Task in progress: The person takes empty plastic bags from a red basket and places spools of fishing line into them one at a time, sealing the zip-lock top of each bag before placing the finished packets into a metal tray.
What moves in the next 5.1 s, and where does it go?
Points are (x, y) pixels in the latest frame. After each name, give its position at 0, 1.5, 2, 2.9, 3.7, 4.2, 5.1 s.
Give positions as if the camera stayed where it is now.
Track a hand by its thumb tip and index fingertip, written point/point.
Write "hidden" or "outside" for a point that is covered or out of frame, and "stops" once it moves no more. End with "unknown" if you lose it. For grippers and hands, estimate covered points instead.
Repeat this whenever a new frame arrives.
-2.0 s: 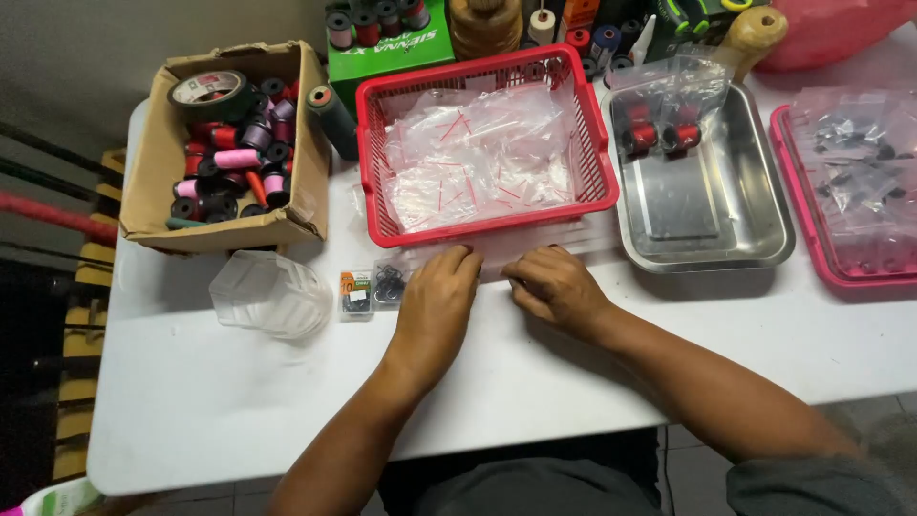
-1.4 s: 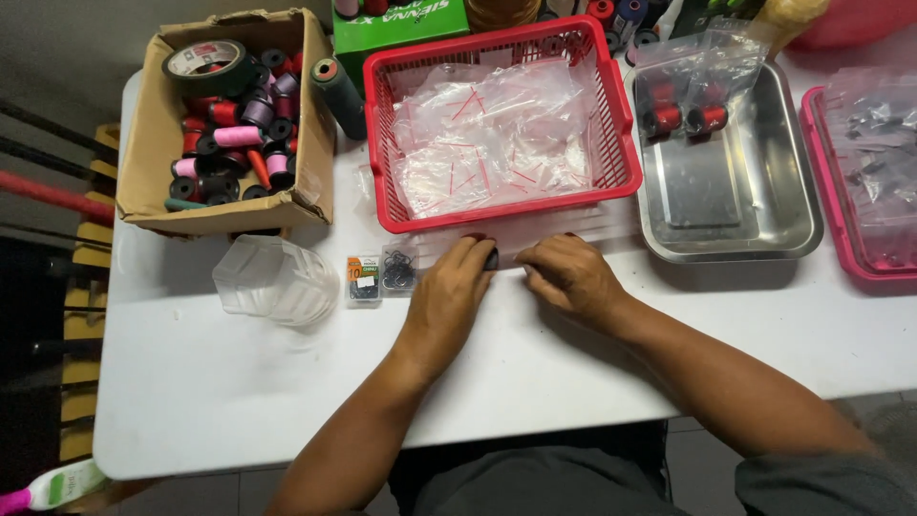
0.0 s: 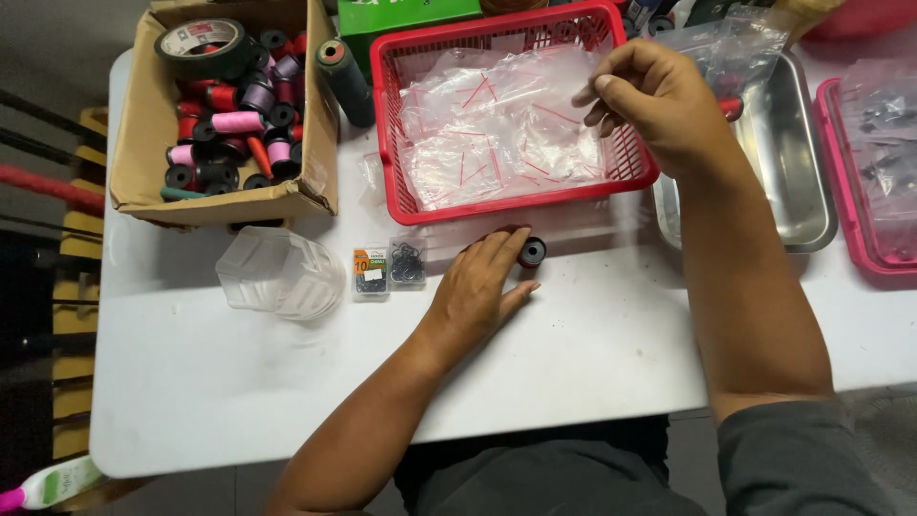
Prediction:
clear zip-lock bag: hidden hidden hidden (560, 96) (569, 104) (556, 114) (566, 131)
clear zip-lock bag with red stripe: (556, 89) (366, 159) stops
left hand: (534, 285)/(524, 229) (451, 128)/(451, 99) (491, 88)/(507, 83) (541, 111)/(516, 111) (362, 117)/(336, 93) (530, 97)/(522, 105) (546, 123)/(551, 130)
right hand: (597, 82)/(597, 82) (627, 106)/(628, 91) (688, 68)/(693, 51) (573, 144)/(570, 95) (606, 92)/(584, 109) (644, 30)/(558, 64) (595, 112)/(590, 82)

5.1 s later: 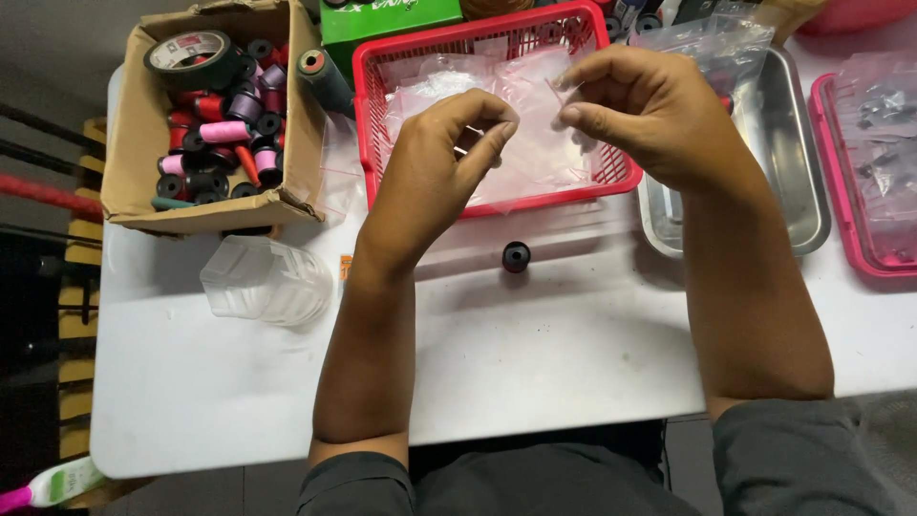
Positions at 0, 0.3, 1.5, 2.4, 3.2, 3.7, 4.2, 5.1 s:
black spool of red line: (516, 257) (516, 257) (516, 257) (516, 257) (516, 257) (516, 257) (516, 257) (511, 233)
clear zip-lock bag: (533, 136) (525, 152) (547, 113) (548, 114) (539, 120) (538, 153) (394, 133) (374, 150)
left hand: (509, 128)/(516, 136) (513, 132)/(503, 127) (536, 159)/(539, 113) (499, 120)/(483, 134) (490, 115)/(464, 135) (583, 196)/(554, 77) (409, 124)/(426, 50) (260, 89)/(452, 58)
right hand: (563, 116)/(558, 86) (569, 103)/(565, 92) (602, 90)/(613, 57) (585, 164)/(545, 107) (620, 123)/(562, 131) (547, 165)/(536, 181) (529, 258)/(517, 230) (528, 257)/(504, 231)

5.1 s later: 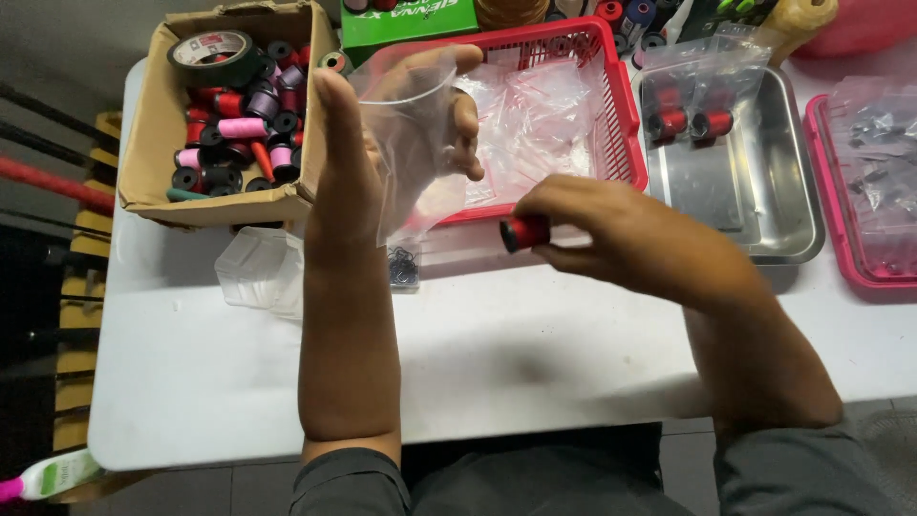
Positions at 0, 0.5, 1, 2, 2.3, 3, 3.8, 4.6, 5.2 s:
black spool of red line: (524, 232) (653, 107) (588, 166) (578, 151) (585, 161) (572, 170) (561, 147) stops
clear zip-lock bag: (405, 143) (538, 209) (541, 222) (546, 201) (543, 196) (558, 182) (574, 115) (579, 110) (574, 120)
left hand: (312, 77)/(481, 60) (541, 143)/(601, 175) (558, 140)/(598, 206) (576, 176)/(595, 157) (578, 183)/(589, 157) (586, 185)/(575, 155) (580, 156)/(572, 135) (575, 155)/(571, 122) (555, 132)/(561, 139)
right hand: (541, 255)/(519, 229) (649, 144)/(659, 87) (599, 189)/(576, 152) (581, 152)/(596, 142) (582, 161)/(593, 154) (593, 144)/(607, 146) (586, 138)/(575, 107) (627, 88)/(620, 97) (596, 122)/(586, 114)

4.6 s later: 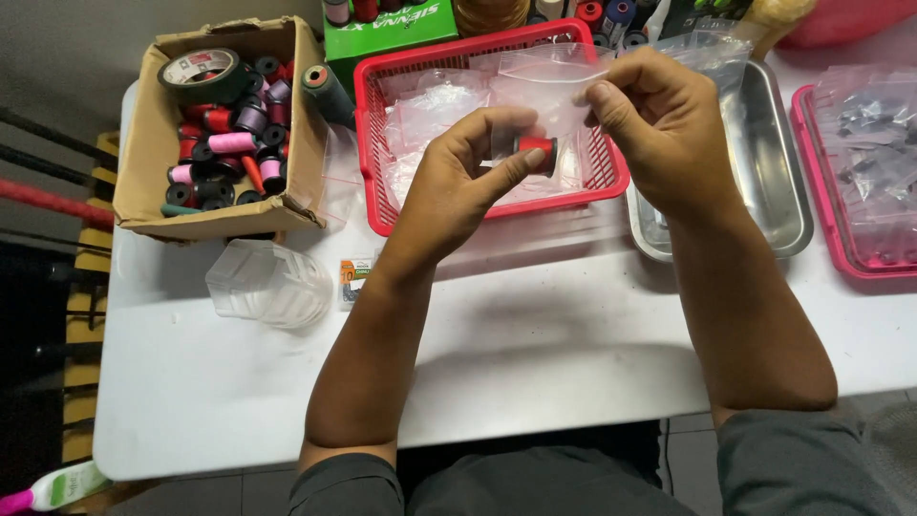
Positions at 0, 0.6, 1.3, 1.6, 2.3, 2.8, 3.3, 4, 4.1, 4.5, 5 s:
black spool of red line: (536, 155) (532, 154) (527, 129) (524, 123) (520, 124) (496, 134) (490, 141) (478, 155) (488, 170) (527, 159) (515, 150)
clear zip-lock bag: (545, 112) (541, 122) (537, 120) (534, 110) (494, 83) (480, 84) (485, 88) (489, 132) (494, 146) (527, 129) (527, 131)
left hand: (541, 157)/(537, 124) (520, 134)/(528, 141) (503, 121)/(509, 125) (503, 119)/(515, 121) (459, 101)/(467, 115) (437, 96)/(443, 105) (448, 105)/(447, 110) (484, 125)/(481, 135) (504, 136)/(500, 142) (514, 144)/(513, 134) (504, 145)/(497, 130)
right hand: (591, 88)/(586, 97) (564, 122)/(556, 116) (563, 110)/(541, 101) (568, 96)/(550, 86) (548, 135)/(550, 122) (539, 136)/(539, 137) (520, 137)/(522, 135) (505, 149)/(495, 129) (509, 143)/(497, 142) (548, 106)/(537, 105) (558, 104)/(538, 113)

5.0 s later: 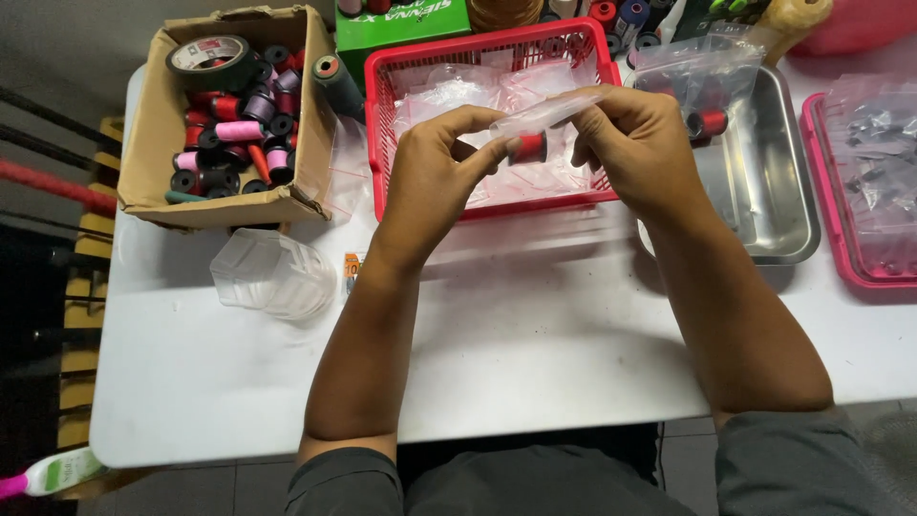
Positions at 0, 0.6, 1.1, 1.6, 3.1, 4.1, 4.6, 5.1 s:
left hand: (517, 142)/(510, 126) (511, 127)/(508, 122) (516, 124)/(507, 127) (511, 118)/(513, 120) (506, 124)/(520, 131) (506, 149)/(504, 145) (512, 142)/(506, 139) (523, 146)/(515, 147)
right hand: (573, 103)/(552, 111) (581, 97)/(571, 132) (584, 93)/(581, 139) (560, 110)/(547, 116) (554, 117)/(535, 121) (577, 96)/(545, 111) (589, 89)/(556, 104) (595, 79)/(562, 99)

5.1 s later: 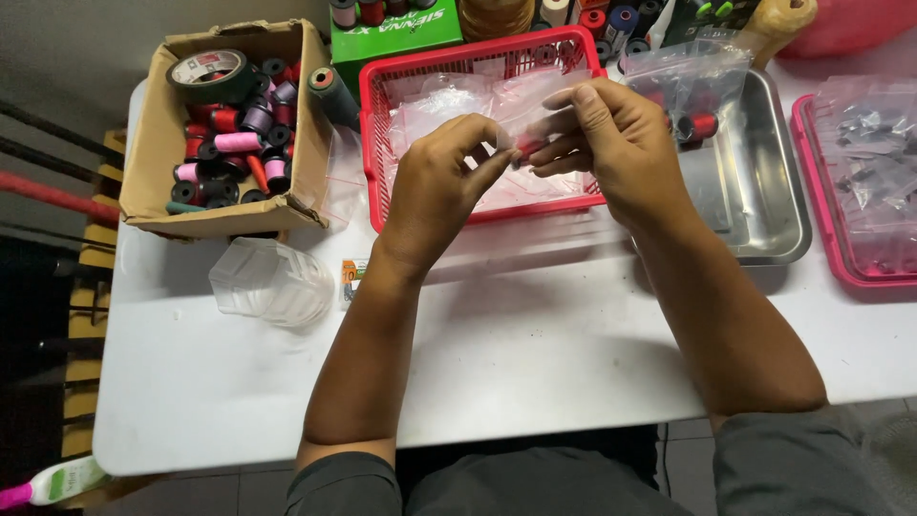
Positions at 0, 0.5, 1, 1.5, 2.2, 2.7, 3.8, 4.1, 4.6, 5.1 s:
black spool of red line: (527, 149) (516, 144) (516, 160) (515, 176) (506, 178) (508, 182) (506, 193) (500, 187) (510, 188) (520, 188)
clear zip-lock bag: (536, 132) (523, 134) (523, 139) (523, 155) (523, 155) (524, 158) (524, 167) (522, 163) (533, 148) (530, 165)
left hand: (513, 154)/(505, 155) (499, 131)/(510, 139) (512, 141)/(530, 135) (525, 157)/(526, 154) (509, 144)/(512, 145) (513, 149)/(512, 147) (517, 153)/(510, 157) (509, 149)/(503, 156) (550, 182)/(544, 119) (520, 143)/(516, 147)
right hand: (580, 88)/(549, 108) (563, 106)/(530, 119) (546, 136)/(544, 129) (535, 149)/(544, 143) (555, 131)/(564, 126) (550, 134)/(558, 132) (545, 145)/(555, 145) (553, 141)/(560, 136) (547, 123)/(531, 118) (545, 146)/(539, 145)

